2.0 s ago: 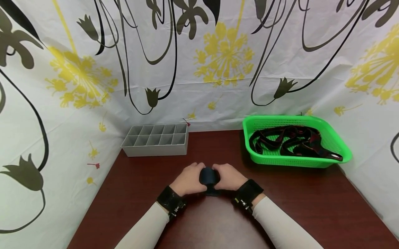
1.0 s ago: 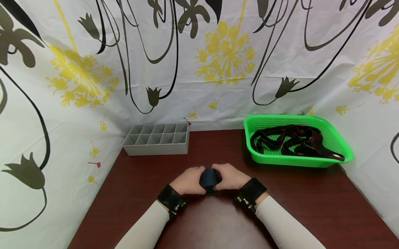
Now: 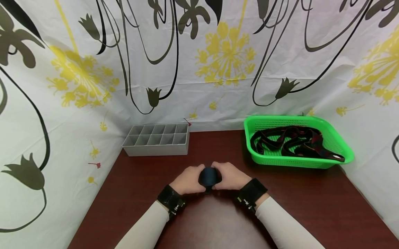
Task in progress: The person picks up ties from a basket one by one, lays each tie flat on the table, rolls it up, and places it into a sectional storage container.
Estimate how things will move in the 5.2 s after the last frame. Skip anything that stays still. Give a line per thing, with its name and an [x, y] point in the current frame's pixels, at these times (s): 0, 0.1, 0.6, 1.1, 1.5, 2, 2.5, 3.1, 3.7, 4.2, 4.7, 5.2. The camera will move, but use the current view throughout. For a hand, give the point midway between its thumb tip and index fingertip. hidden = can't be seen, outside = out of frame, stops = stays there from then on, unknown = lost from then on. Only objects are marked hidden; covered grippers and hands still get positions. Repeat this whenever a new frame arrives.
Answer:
rolled dark blue tie: [209, 177] [210, 178] [210, 177] [204, 171] [203, 170] [206, 168] [205, 168] [198, 163] [127, 136] [133, 136] [134, 135] [136, 137]
left hand: [208, 183] [208, 183] [210, 171] [205, 167] [204, 167] [205, 164] [207, 166] [197, 161] [125, 132] [131, 137] [133, 139] [134, 142]
right hand: [214, 183] [215, 183] [215, 182] [211, 174] [211, 172] [214, 167] [213, 167] [213, 166] [216, 168] [215, 170] stops

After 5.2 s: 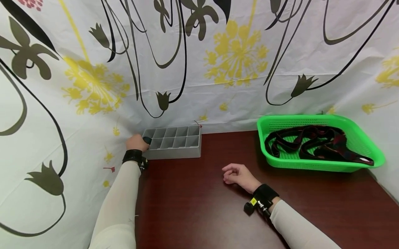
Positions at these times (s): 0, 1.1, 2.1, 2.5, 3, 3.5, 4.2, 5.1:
red and navy striped tie: [310, 140] [310, 140] [310, 140] [310, 140] [310, 140] [293, 146] [296, 146] [284, 147]
left hand: [145, 146] [148, 150] [179, 147] [234, 151] [276, 139] [283, 149] [284, 147] [278, 152]
right hand: [226, 175] [226, 176] [236, 165] [283, 138] [299, 145] [301, 146] [303, 144] [282, 146]

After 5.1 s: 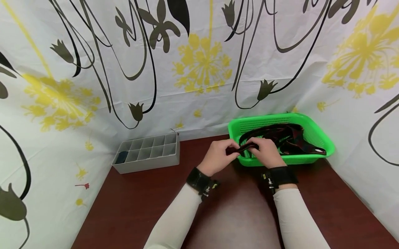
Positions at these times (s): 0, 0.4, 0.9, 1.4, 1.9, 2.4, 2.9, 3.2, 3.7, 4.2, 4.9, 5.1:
red and navy striped tie: [246, 147] [225, 150] [202, 158] [190, 159] [183, 152] [172, 156] [177, 181] [179, 189] [175, 193] [175, 190] [177, 193] [179, 192]
left hand: [243, 152] [211, 152] [171, 154] [153, 150] [139, 147] [121, 146] [126, 172] [126, 186] [112, 188] [104, 188] [105, 185] [105, 184]
right hand: [249, 147] [242, 154] [237, 163] [235, 165] [240, 158] [237, 165] [229, 185] [226, 189] [226, 191] [233, 191] [245, 188] [251, 190]

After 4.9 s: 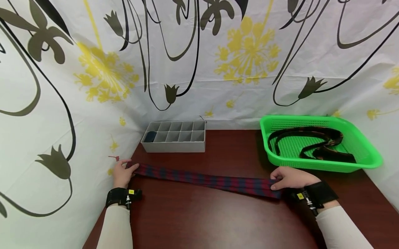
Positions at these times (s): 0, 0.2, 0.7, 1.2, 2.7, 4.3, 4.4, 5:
red and navy striped tie: [215, 182] [217, 182] [224, 180] [228, 180] [238, 181] stops
left hand: [136, 163] [135, 161] [138, 164] [141, 166] [152, 175] [151, 175] [151, 175] [151, 178]
right hand: [279, 187] [286, 190] [294, 187] [304, 180] [326, 182] [163, 179] stops

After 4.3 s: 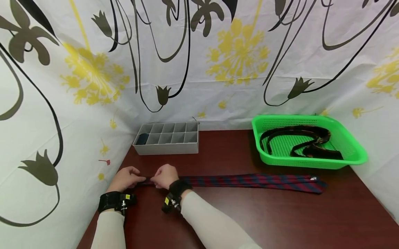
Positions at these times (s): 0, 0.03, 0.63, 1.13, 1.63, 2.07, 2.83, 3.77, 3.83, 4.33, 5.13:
red and navy striped tie: [232, 181] [232, 181] [232, 181] [234, 181] [237, 181] [238, 181] [238, 180] [242, 180] stops
left hand: [144, 178] [144, 178] [143, 181] [149, 175] [154, 177] [156, 178] [152, 177] [163, 176] stops
right hand: [156, 181] [156, 182] [158, 184] [159, 184] [161, 183] [162, 180] [165, 179] [171, 177] [171, 177] [170, 179] [175, 179]

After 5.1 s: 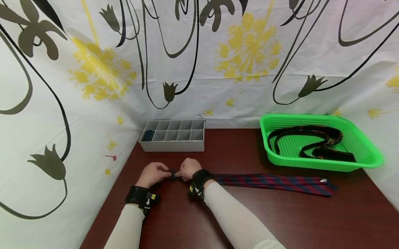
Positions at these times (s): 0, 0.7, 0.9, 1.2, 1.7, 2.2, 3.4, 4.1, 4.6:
left hand: [170, 174] [172, 175] [174, 175] [175, 175] [176, 176] [176, 175] [179, 172] [182, 174] [183, 178]

